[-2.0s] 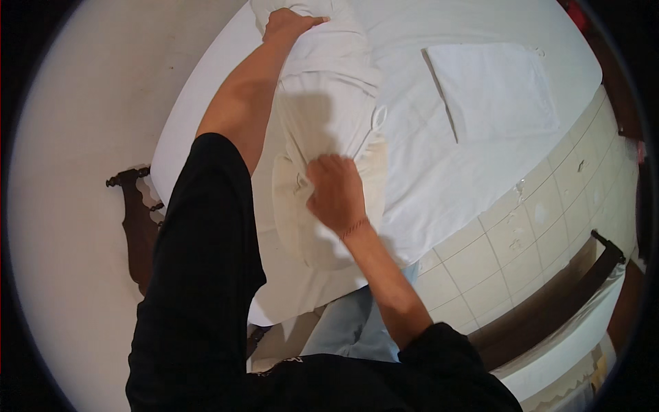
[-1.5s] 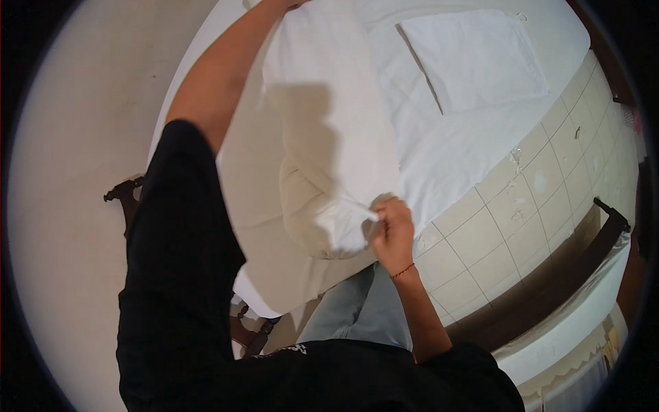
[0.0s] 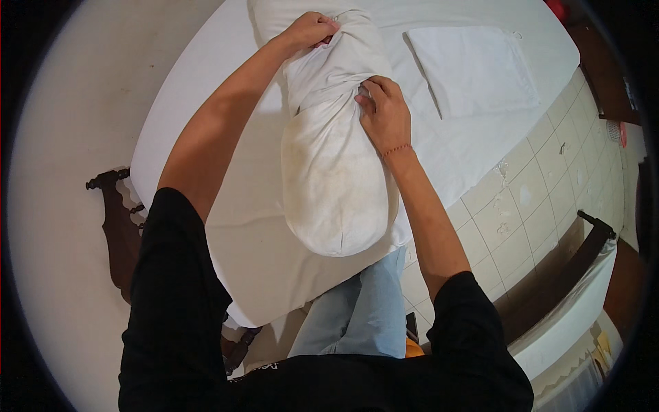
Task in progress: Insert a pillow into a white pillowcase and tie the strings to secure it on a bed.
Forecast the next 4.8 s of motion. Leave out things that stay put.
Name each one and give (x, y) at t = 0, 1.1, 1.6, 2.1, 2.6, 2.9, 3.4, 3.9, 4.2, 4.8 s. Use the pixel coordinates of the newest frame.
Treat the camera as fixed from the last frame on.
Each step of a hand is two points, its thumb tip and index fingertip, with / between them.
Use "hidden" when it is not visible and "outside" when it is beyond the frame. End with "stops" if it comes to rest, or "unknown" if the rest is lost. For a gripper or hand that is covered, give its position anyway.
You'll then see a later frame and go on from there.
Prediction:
white drawstring pillowcase: (327, 57) (318, 97) (302, 77) (350, 88) (359, 80) (370, 87) (361, 113) (360, 111) (355, 116) (360, 90)
cream bolster pillow: (335, 129) (322, 134) (311, 140) (352, 139) (357, 134) (370, 137) (362, 142) (357, 140) (353, 145) (363, 112)
left hand: (340, 28)/(334, 38) (281, 26)/(265, 32) outside/(244, 8) (367, 49)/(355, 26) (365, 22)/(351, 6) (377, 22)/(351, 6) (364, 35)/(339, 16) (354, 32)/(328, 13) (352, 40)/(332, 26) (341, 186)/(328, 174)
right hand: (366, 97)/(363, 85) (382, 215)/(382, 207) (363, 132)/(357, 125) (399, 141)/(390, 126) (397, 129)/(405, 117) (430, 165)/(434, 152) (413, 216)/(420, 213) (410, 204)/(415, 194) (394, 215)/(403, 205) (390, 212)/(431, 204)

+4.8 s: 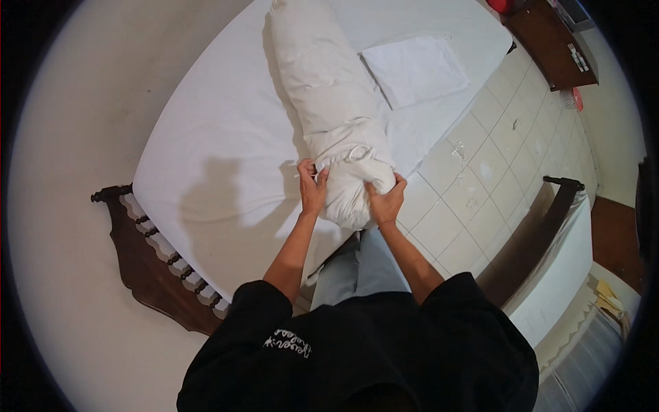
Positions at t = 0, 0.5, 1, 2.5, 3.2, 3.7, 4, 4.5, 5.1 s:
white drawstring pillowcase: (332, 98) (332, 99) (313, 85) (292, 85) (303, 108) (279, 147) (288, 143) (288, 150) (290, 122)
cream bolster pillow: (335, 113) (335, 107) (322, 110) (295, 98) (303, 122) (279, 147) (288, 143) (288, 150) (290, 122)
left hand: (325, 169)/(315, 162) (346, 186)/(345, 177) (297, 166)/(289, 160) (283, 176)/(292, 177) (306, 190)/(313, 197) (296, 216)/(298, 207) (275, 245)/(290, 236) (273, 262)/(270, 262) (270, 134)/(249, 127)
right hand: (365, 182)/(395, 173) (359, 200)/(405, 179) (369, 134)/(368, 135) (312, 161)/(293, 152) (325, 146)/(318, 142) (311, 263)/(315, 256) (317, 254)/(312, 249) (342, 72)/(336, 72) (320, 98)/(312, 95)

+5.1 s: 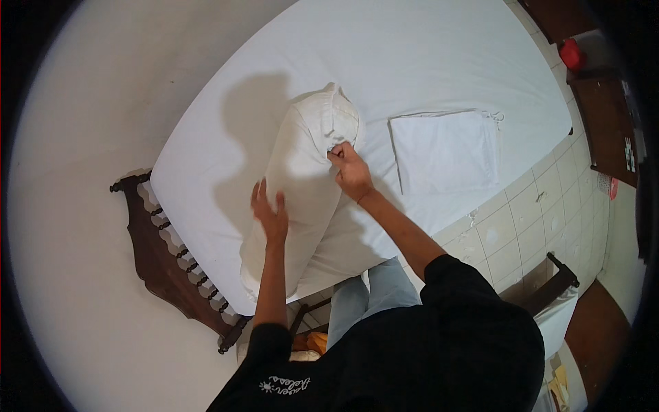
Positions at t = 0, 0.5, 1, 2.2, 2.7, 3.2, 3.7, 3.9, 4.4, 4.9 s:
white drawstring pillowcase: (301, 187) (319, 189) (332, 197) (330, 213) (205, 325) (259, 325) (251, 350) (238, 364) (219, 373) (226, 385)
cream bolster pillow: (301, 187) (319, 189) (332, 197) (330, 213) (169, 310) (218, 299) (207, 293) (179, 346) (155, 356) (177, 309)
left hand: (281, 192)/(262, 179) (264, 238)/(252, 237) (249, 292)/(254, 294) (263, 272)/(266, 270) (173, 357)/(181, 353) (206, 325)/(160, 275) (208, 320)/(174, 273) (174, 328)/(161, 298) (145, 312)/(136, 291) (250, 349)/(215, 299)
right hand: (338, 166)/(330, 161) (370, 114)/(368, 113) (411, 118)/(408, 117) (349, 221)/(338, 220) (246, 303)/(230, 290) (309, 317)/(322, 294) (226, 408)/(244, 396) outside unknown

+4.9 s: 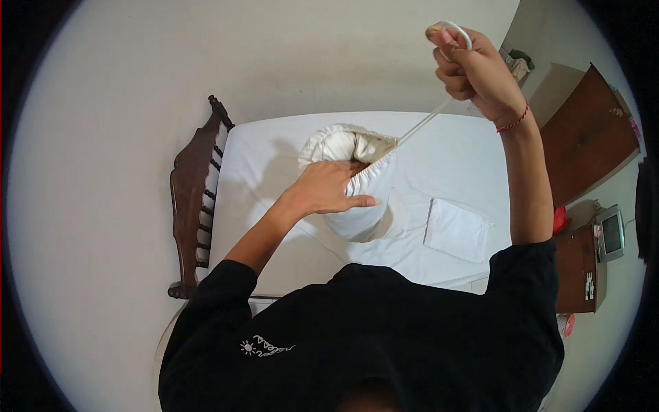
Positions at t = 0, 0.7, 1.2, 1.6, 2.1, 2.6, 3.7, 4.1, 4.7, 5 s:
white drawstring pillowcase: (360, 198) (360, 207) (358, 217) (358, 221) (355, 211) (378, 221) (316, 196) (339, 199) (321, 200) (326, 209)
cream bolster pillow: (343, 149) (363, 174) (359, 193) (359, 197) (353, 201) (374, 212) (317, 201) (339, 199) (321, 200) (326, 209)
left hand: (374, 202)/(362, 170) (356, 222)/(355, 176) (376, 217)/(376, 183) (372, 224)/(375, 192) (368, 188)/(367, 177) (391, 203)/(394, 199) (304, 209)/(312, 213) (342, 200)/(340, 206) (321, 206)/(327, 207) (315, 222)/(320, 224)
right hand: (434, 36)/(439, 51) (453, 50)/(443, 49) (479, 42)/(475, 45) (488, 47)/(486, 54) (502, 76)/(497, 76) (503, 145)/(502, 147) (320, 223)/(318, 216) (347, 221)/(350, 215) (365, 181)/(369, 175) (283, 214)/(280, 217)

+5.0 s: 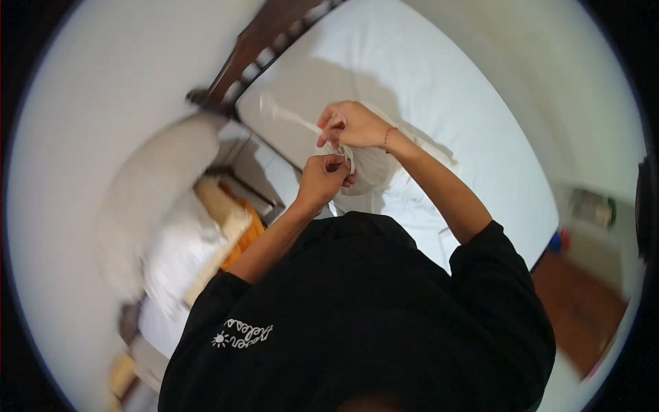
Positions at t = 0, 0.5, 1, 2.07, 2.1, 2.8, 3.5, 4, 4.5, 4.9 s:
white drawstring pillowcase: (371, 165) (393, 159) (384, 189) (370, 183) (371, 182) (367, 181) (372, 185) (372, 184) (378, 191) (373, 180)
cream bolster pillow: (371, 165) (393, 159) (384, 189) (370, 183) (371, 182) (367, 181) (372, 185) (372, 184) (378, 191) (373, 180)
left hand: (350, 165)/(353, 169) (362, 191)/(365, 188) (360, 217)/(361, 214) (350, 230)/(353, 226) (349, 229)/(352, 225) (356, 232)/(359, 225) (361, 235)/(357, 238) (354, 236)/(347, 241) (355, 230)/(350, 228) (349, 240)/(349, 239)
right hand: (325, 135)/(321, 134) (360, 186)/(364, 182) (349, 223)/(341, 219) (345, 226)/(343, 222) (345, 226)/(344, 222) (362, 233)/(357, 235) (356, 227)/(355, 231) (356, 228)/(353, 227) (348, 219)/(350, 219) (356, 210)/(349, 211)

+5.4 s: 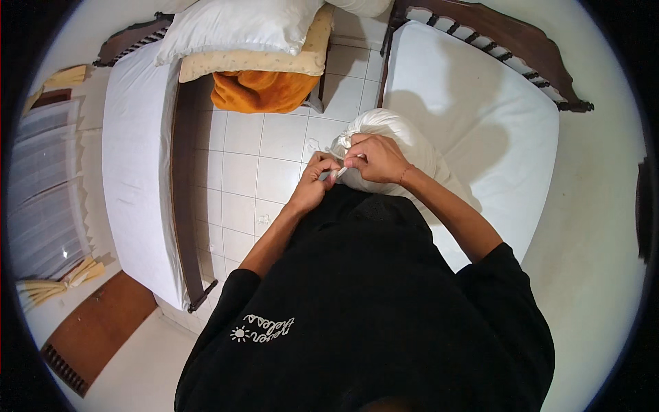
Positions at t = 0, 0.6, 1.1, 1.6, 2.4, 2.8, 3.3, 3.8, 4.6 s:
white drawstring pillowcase: (402, 154) (401, 163) (384, 169) (280, 102) (71, 180) (77, 159) (68, 165) (67, 170) (65, 175)
cream bolster pillow: (402, 154) (401, 163) (384, 169) (280, 102) (59, 169) (70, 157) (63, 167) (62, 171) (68, 174)
left hand: (335, 177)/(339, 174) (374, 152)/(341, 114) (292, 139)/(298, 125) (209, 186)/(207, 180) (60, 199)/(66, 186) (69, 177)/(68, 178) (61, 195)/(63, 191) (61, 198)/(64, 195) (55, 169)/(60, 167)
right hand: (349, 163)/(350, 164) (446, 188)/(456, 221) (451, 220)/(449, 227) (335, 109)/(365, 70) (71, 174)/(67, 159) (81, 141)/(77, 147) (56, 155)/(59, 158) (50, 160)/(51, 160) unknown

